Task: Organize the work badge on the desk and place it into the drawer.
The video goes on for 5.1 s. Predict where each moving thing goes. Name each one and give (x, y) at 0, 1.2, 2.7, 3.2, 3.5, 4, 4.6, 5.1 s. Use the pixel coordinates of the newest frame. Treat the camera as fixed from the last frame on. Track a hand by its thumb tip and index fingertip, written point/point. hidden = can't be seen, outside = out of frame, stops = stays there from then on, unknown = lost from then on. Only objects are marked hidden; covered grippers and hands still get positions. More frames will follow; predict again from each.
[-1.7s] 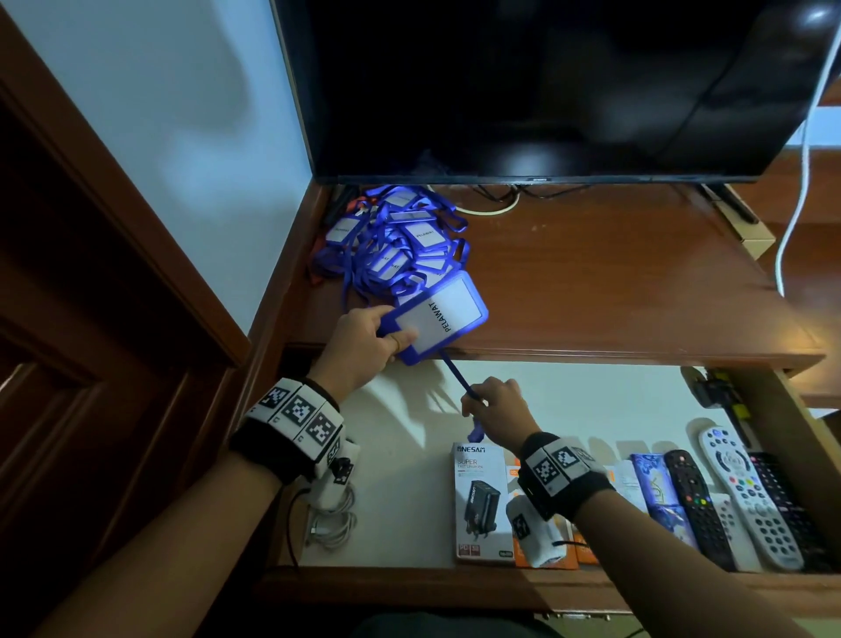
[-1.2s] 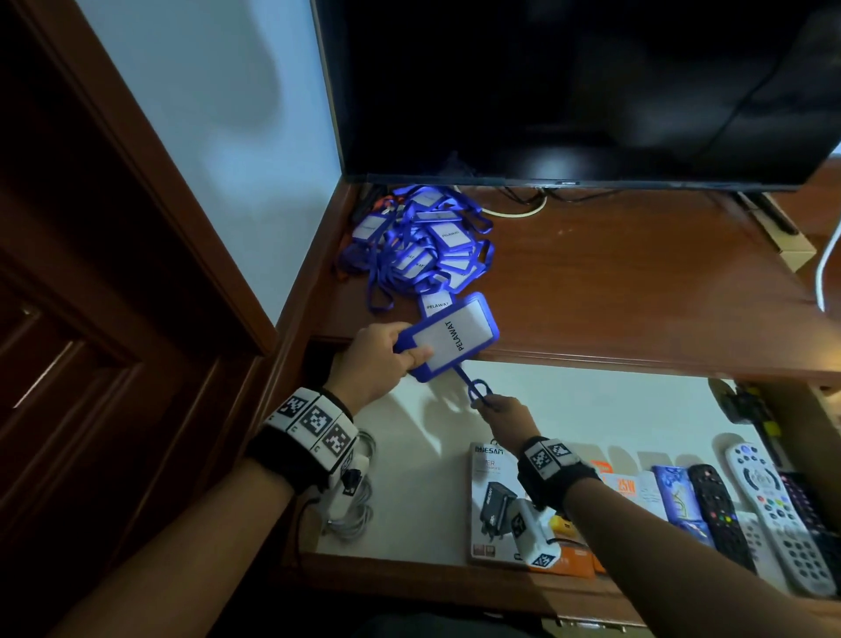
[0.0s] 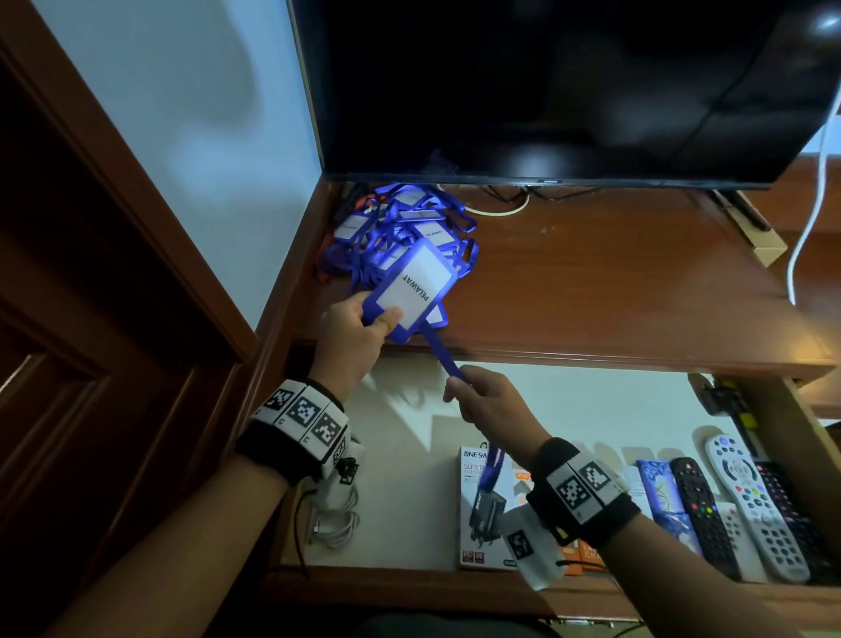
blue work badge with lanyard: (413, 288) (488, 375) (509, 357) (459, 408) (412, 486) (392, 528) (384, 519) (388, 517)
left hand: (396, 307)/(394, 301) (451, 386)/(458, 376) (466, 369)/(471, 346) (421, 430)/(427, 421) (388, 471)/(382, 477) (392, 498)/(390, 497) (394, 498)/(397, 479) (373, 437)/(374, 435)
right hand: (450, 382)/(451, 402) (475, 410)/(481, 415) (476, 362)/(456, 360) (473, 405)/(470, 414) (453, 354)/(450, 338) (431, 372)/(427, 313) (443, 357)/(431, 335) (452, 346)/(440, 341)

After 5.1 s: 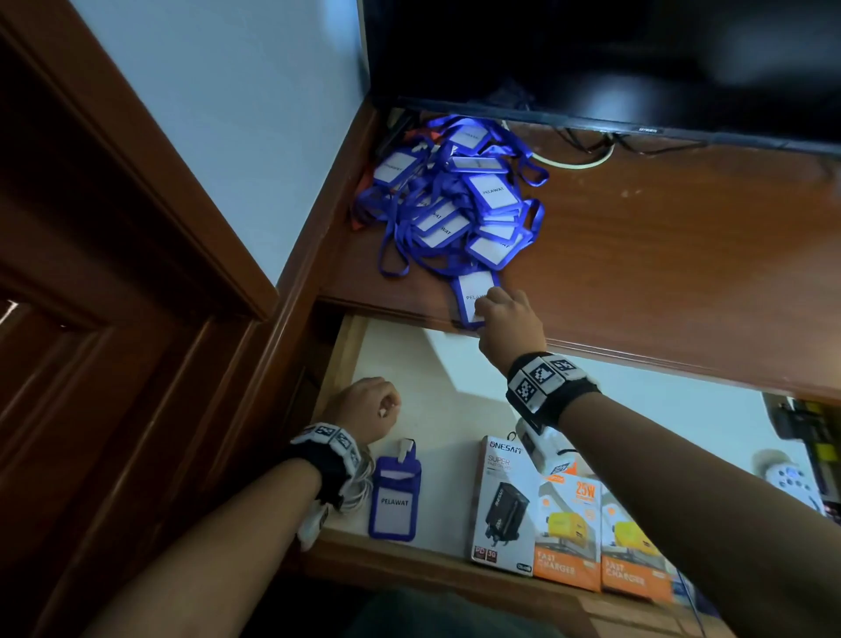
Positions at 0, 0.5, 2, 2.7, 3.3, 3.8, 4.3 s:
blue work badge with lanyard: (476, 297) (495, 293) (687, 366) (603, 417) (570, 470) (538, 456) (510, 472)
left hand: (394, 410)/(396, 409) (432, 349)/(437, 319) (548, 148)/(546, 149) (587, 380)/(565, 396) (557, 443)/(565, 395) (520, 429)/(534, 364) (477, 464)/(479, 402)
right hand: (495, 328)/(482, 319) (517, 322)/(512, 312) (691, 391)/(711, 387) (615, 448)/(628, 442) (601, 436)/(606, 417) (541, 461)/(535, 419) (525, 477)/(518, 476)

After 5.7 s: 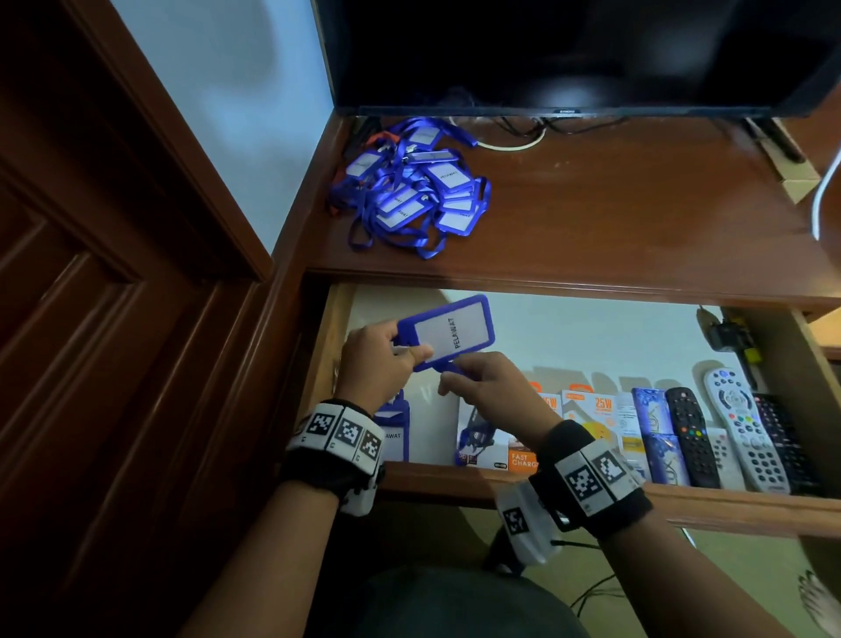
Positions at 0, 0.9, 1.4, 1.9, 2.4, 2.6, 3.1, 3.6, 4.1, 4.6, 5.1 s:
blue work badge with lanyard: (447, 332) (479, 379) (433, 324) (458, 405) (448, 327) (432, 300) (434, 354) (426, 431) (432, 435) stops
blue work badge with lanyard: (456, 221) (456, 221) (456, 221) (456, 221) (456, 221) (456, 221) (456, 221) (456, 221) (452, 218) (474, 239) (492, 266)
left hand: (430, 346)/(418, 339) (437, 377)/(453, 357) (413, 339)/(409, 327) (426, 402)/(430, 391) (416, 334)/(423, 316) (405, 314)/(414, 300) (407, 354)/(410, 349) (432, 407)/(421, 402) (432, 402)/(427, 392) (448, 281)/(451, 282) (431, 249)/(417, 222)
right hand: (439, 370)/(440, 383) (467, 354)/(478, 371) (416, 369)/(421, 390) (451, 351)/(460, 372) (439, 349)/(439, 352) (421, 341)/(411, 332) (480, 339)/(481, 347) (495, 269)/(493, 275) (445, 237)/(451, 219) (459, 284)/(470, 259) (505, 294)/(497, 273)

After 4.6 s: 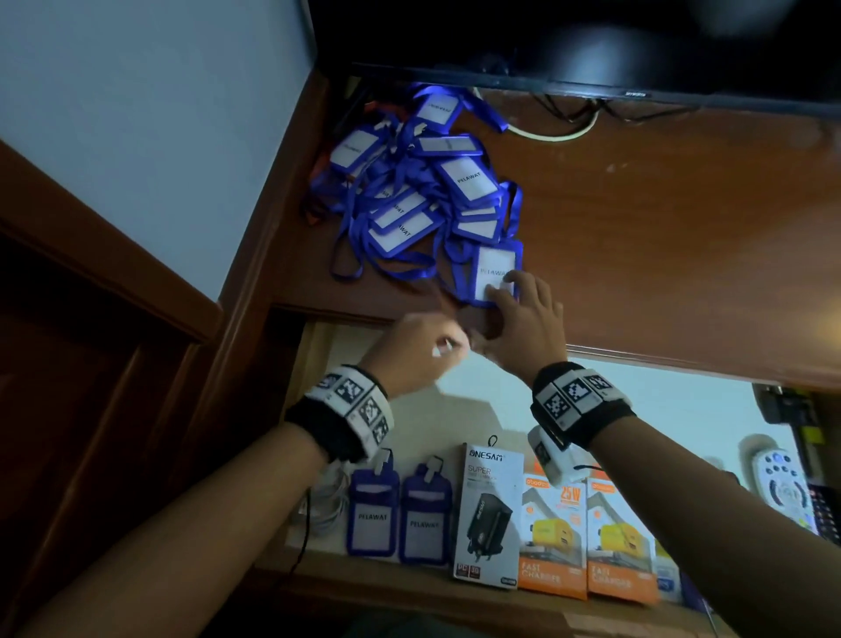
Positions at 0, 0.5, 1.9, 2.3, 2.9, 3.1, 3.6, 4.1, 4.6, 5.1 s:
blue work badge with lanyard: (495, 272) (518, 311) (733, 441) (680, 436) (536, 496) (539, 550) (525, 471) (538, 498) (528, 493) (504, 427)
left hand: (461, 351)/(465, 350) (438, 286)/(423, 243) (584, 468)/(564, 479) (589, 420)/(579, 442) (557, 465)/(553, 445) (573, 527)/(574, 495) (518, 437)/(510, 424) (509, 503)/(515, 462) (496, 506)/(491, 491) (467, 434)/(454, 433)
right hand: (474, 344)/(489, 306) (532, 362)/(524, 332) (785, 463)/(799, 438) (696, 451)/(708, 448) (615, 497)/(606, 453) (587, 473)/(561, 436) (538, 508)/(535, 504) (550, 498)/(564, 501) (549, 498)/(540, 493) (487, 523)/(487, 543)

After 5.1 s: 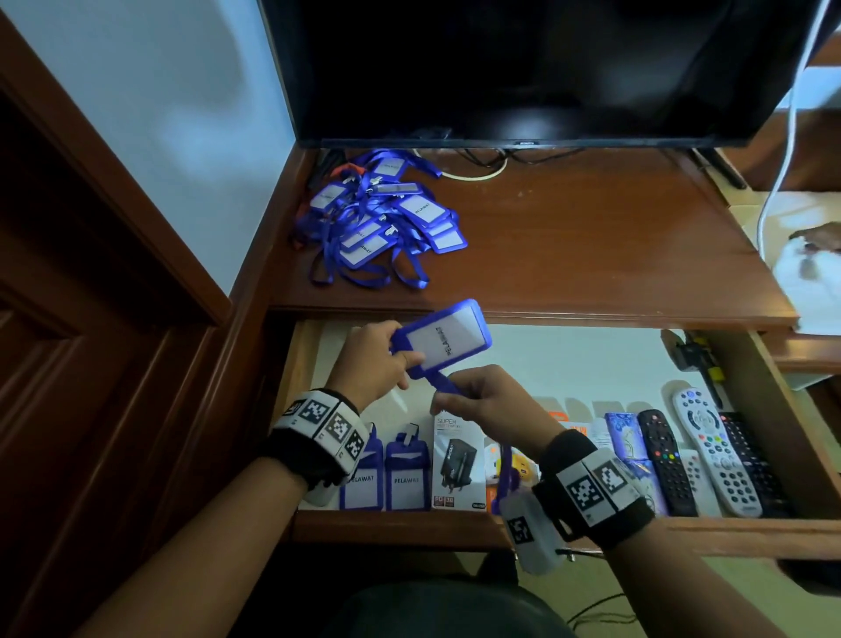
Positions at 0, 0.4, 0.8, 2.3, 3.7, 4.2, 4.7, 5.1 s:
blue work badge with lanyard: (443, 338) (458, 406) (478, 452) (484, 537) (403, 424) (374, 462) (367, 475) (361, 473)
blue work badge with lanyard: (447, 239) (447, 239) (447, 239) (447, 239) (447, 239) (447, 239) (446, 242) (460, 259)
left hand: (420, 355)/(410, 353) (431, 406)/(427, 397) (434, 438)/(445, 427) (444, 505)/(454, 501) (376, 416)/(376, 416) (374, 450)/(374, 450) (371, 449)/(372, 448) (367, 437)/(375, 437)
right hand: (434, 396)/(437, 413) (446, 378)/(462, 393) (460, 390)/(467, 401) (475, 462)/(492, 479) (473, 368)/(474, 383) (453, 273)/(450, 272) (426, 274)/(443, 247) (436, 307)/(465, 284)

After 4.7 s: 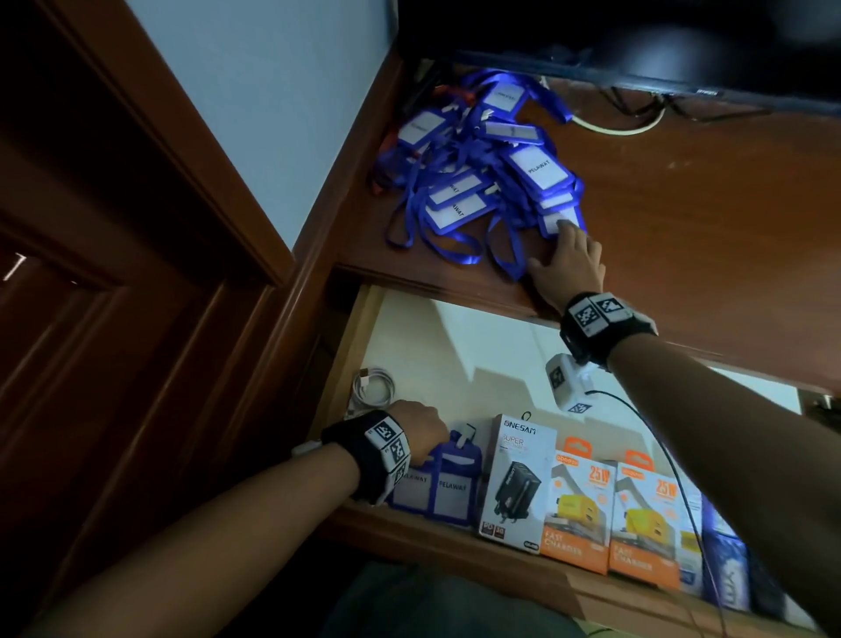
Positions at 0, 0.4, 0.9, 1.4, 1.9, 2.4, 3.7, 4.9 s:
blue work badge with lanyard: (561, 220) (577, 247) (582, 284) (578, 298) (677, 386) (770, 497) (605, 478) (566, 375)
left hand: (423, 450)/(423, 446) (420, 433)/(427, 432) (421, 446)/(434, 426) (517, 314)/(536, 271) (526, 315)/(567, 260) (520, 317)/(552, 248) (592, 454)/(607, 400) (529, 385)/(524, 346)
right hand: (529, 260)/(557, 226) (533, 306)/(574, 282) (596, 335)/(589, 310) (608, 324)/(607, 315) (702, 390)/(708, 375) (793, 460)/(792, 454) (638, 460)/(629, 406) (609, 382)/(614, 410)

